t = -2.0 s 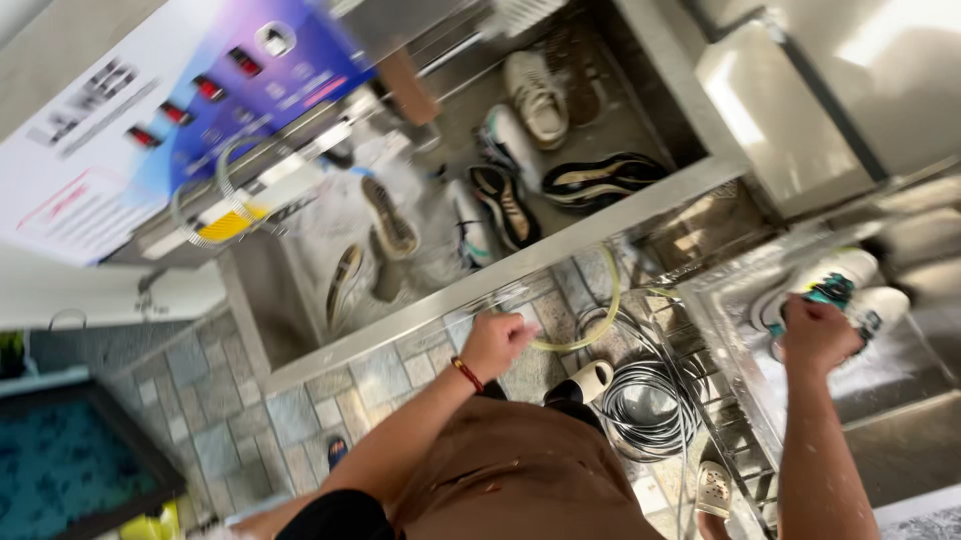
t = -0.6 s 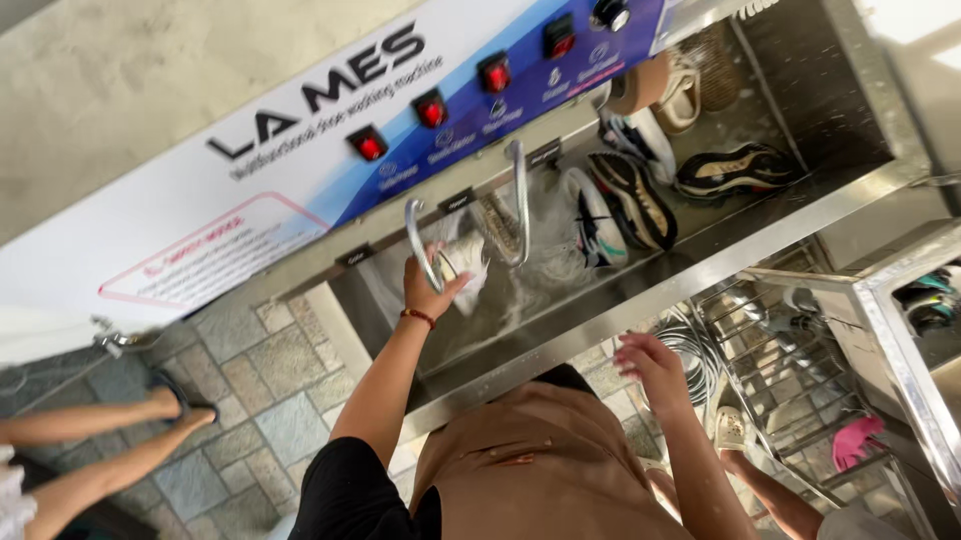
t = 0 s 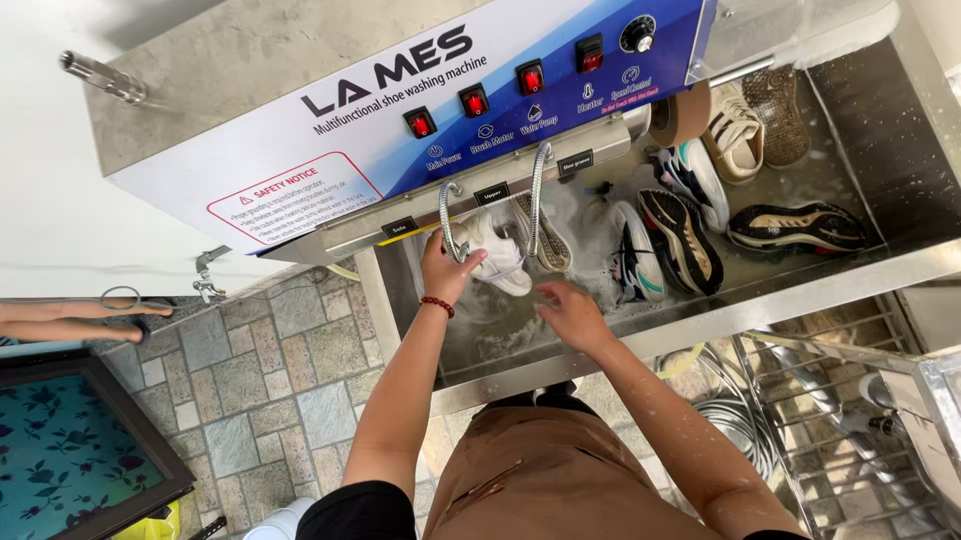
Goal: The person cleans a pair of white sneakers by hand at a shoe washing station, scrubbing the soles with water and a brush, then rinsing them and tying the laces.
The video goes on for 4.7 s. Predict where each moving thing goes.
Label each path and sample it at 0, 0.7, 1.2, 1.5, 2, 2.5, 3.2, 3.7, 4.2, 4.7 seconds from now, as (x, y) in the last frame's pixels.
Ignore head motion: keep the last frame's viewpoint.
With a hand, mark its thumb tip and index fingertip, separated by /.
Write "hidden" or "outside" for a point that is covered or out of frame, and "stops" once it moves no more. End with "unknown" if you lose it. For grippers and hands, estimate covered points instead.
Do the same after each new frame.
white sneaker with tan and black sole: (493, 255) (471, 317) (402, 272) (386, 277) (426, 300) (407, 318) (395, 332) (427, 317) (445, 279) (432, 249)
left hand: (485, 253)/(455, 226) (467, 352)/(446, 329) (422, 324)/(410, 315) (431, 345)/(411, 321) (450, 282)/(472, 265) (422, 295)/(409, 265) (395, 303)/(381, 284) (403, 287)/(430, 285) (431, 229)/(455, 227) (423, 213)/(447, 209)
right hand: (540, 309)/(542, 285) (506, 295)/(526, 260) (453, 298)/(477, 271) (468, 303)/(473, 276) (483, 310)/(482, 287) (488, 347)/(482, 333) (479, 329)/(483, 318) (477, 316)/(461, 321) (482, 279)/(463, 278) (472, 260)/(457, 261)

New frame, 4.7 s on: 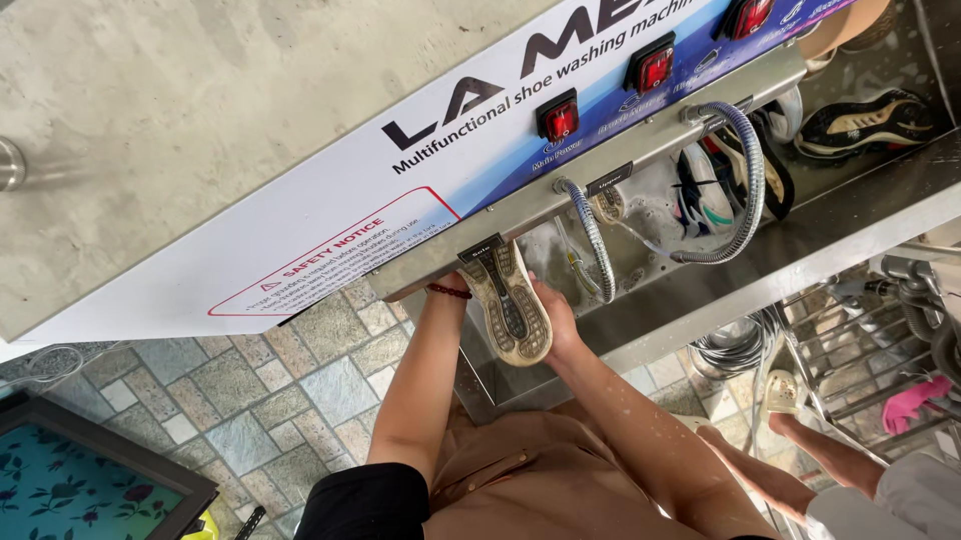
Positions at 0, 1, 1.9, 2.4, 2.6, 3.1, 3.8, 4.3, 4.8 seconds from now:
white sneaker with tan and black sole: (505, 297) (501, 296) (490, 275) (486, 279) (493, 290) (498, 317) (496, 295) (494, 298) (486, 278)
left hand: (436, 211)/(467, 201) (436, 202)/(466, 194) (395, 198)/(426, 189) (412, 200)/(443, 193) (437, 210)/(466, 203) (448, 241)/(477, 239) (431, 233)/(471, 227) (418, 215)/(458, 206) (392, 208)/(432, 199)
right hand: (531, 281)/(509, 282) (538, 278)/(509, 272) (508, 236)/(490, 232) (506, 250)/(491, 247) (527, 266)/(508, 265) (549, 312)/(523, 314) (533, 293)/(509, 292) (529, 279)/(505, 277) (507, 246)/(491, 244)

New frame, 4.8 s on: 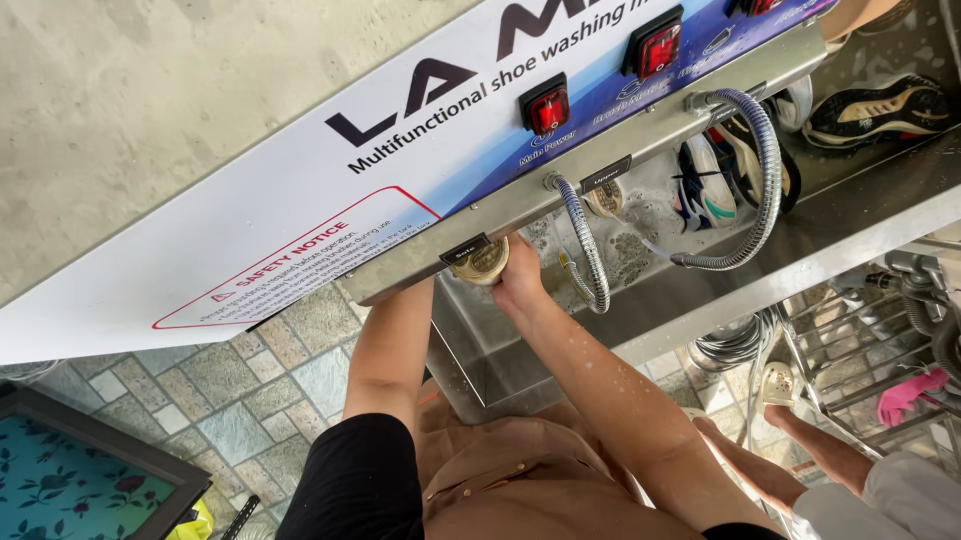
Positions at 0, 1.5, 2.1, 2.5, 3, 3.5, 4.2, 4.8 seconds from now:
white sneaker with tan and black sole: (479, 261) (478, 281) (497, 299) (494, 298) (509, 305) (508, 284) (520, 273) (528, 275)
left hand: (376, 187)/(419, 176) (406, 200)/(447, 190) (422, 225)/(460, 213) (425, 222)/(460, 213) (440, 231)/(473, 227) (415, 212)/(439, 193) (405, 233)/(419, 215) (412, 229)/(431, 210)
right hand: (501, 226)/(485, 225) (513, 261)/(494, 260) (540, 298)/(515, 294) (534, 299)/(509, 293) (552, 310)/(523, 299) (537, 258)/(513, 260) (562, 244)/(531, 240) (584, 256)/(557, 252)

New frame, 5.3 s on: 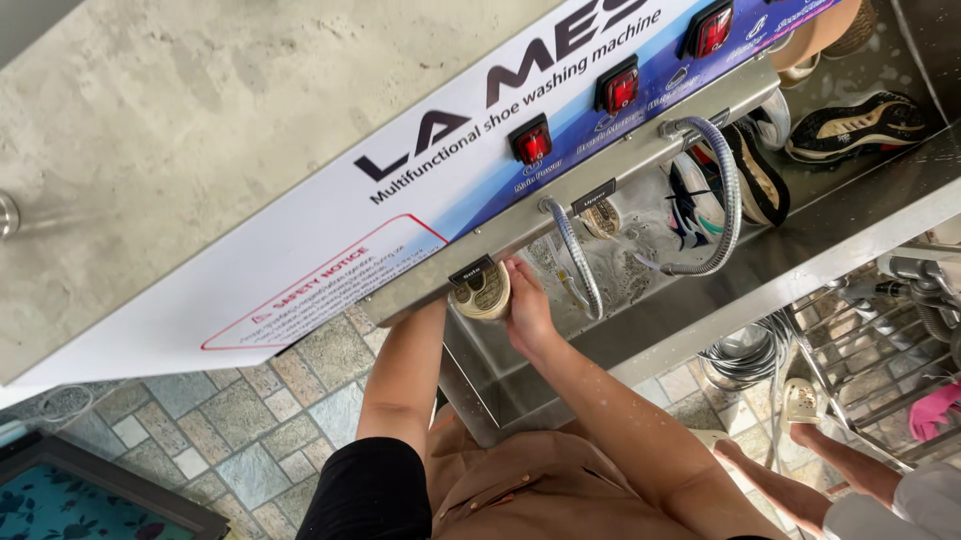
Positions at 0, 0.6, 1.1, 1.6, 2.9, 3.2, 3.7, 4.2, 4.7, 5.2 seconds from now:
white sneaker with tan and black sole: (480, 288) (476, 276) (471, 293) (465, 312) (500, 299) (503, 321) (549, 348) (521, 335) (529, 334) (529, 257)
left hand: (408, 212)/(433, 198) (412, 211)/(443, 199) (418, 219)/(454, 208) (418, 248)/(461, 242) (422, 223)/(455, 209) (429, 258)/(467, 243) (451, 317)/(471, 298) (532, 394)/(495, 331) (464, 258)/(492, 253) (475, 279)/(474, 270)
right hand: (513, 262)/(497, 254) (488, 236)/(484, 229) (491, 250)/(483, 236) (497, 287)/(481, 277) (529, 278)/(506, 267) (540, 310)/(514, 298) (600, 322)/(576, 329) (535, 324)/(529, 288) (536, 366)/(530, 310) (540, 296)/(520, 255)

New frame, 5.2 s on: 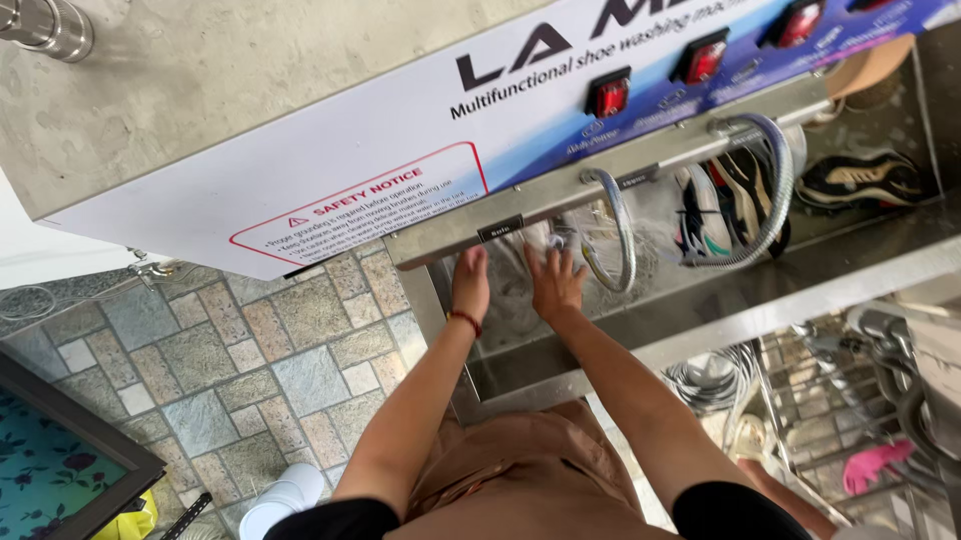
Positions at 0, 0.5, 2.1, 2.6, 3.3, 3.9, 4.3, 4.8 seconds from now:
white sneaker with tan and black sole: (538, 243) (529, 252) hidden (495, 297) (498, 284) (489, 283) (502, 296) (506, 291)
flexible metal water hose: (623, 229) (623, 229) (631, 250) (609, 269) stops
left hand: (481, 255)/(479, 248) (497, 301)/(484, 281) unknown
right hand: (541, 284)/(530, 239) (532, 281)/(503, 257) (559, 284)/(542, 297) (527, 279)/(503, 261) (524, 265)/(507, 239) (521, 245)/(499, 238) (547, 280)/(519, 264) (551, 270)/(522, 255)

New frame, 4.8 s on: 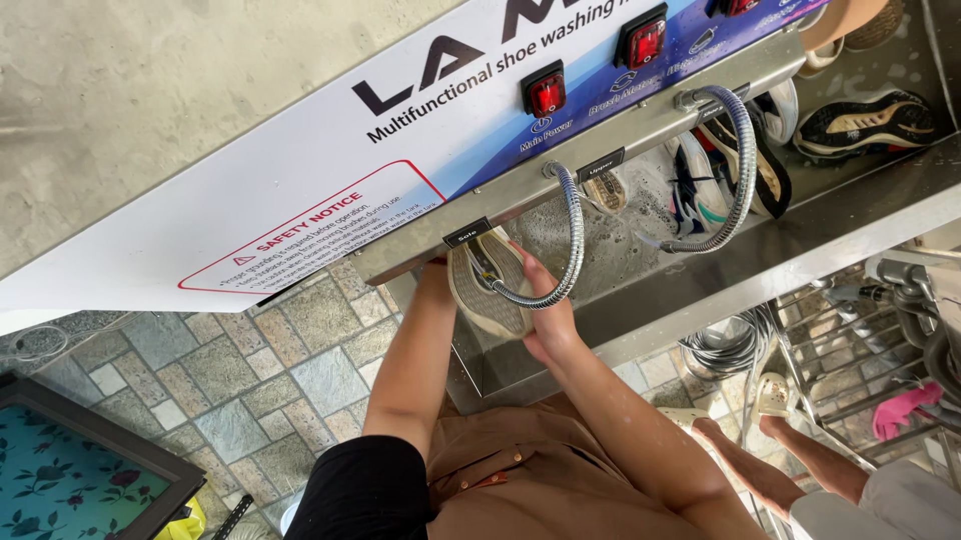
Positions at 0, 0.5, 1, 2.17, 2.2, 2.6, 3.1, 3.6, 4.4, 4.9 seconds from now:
white sneaker with tan and black sole: (488, 282) (474, 275) (476, 271) (487, 285) (487, 284) (471, 269) (470, 273) (501, 306) (480, 274) (471, 263)
right hand: (530, 257)/(502, 243) (513, 242)/(495, 236) (503, 230)/(487, 231) (530, 262)/(504, 251) (529, 258)/(502, 247) (509, 230)/(489, 230) (509, 246)/(489, 237) (547, 308)/(528, 291) (518, 253)/(494, 247) (498, 231)/(483, 229)

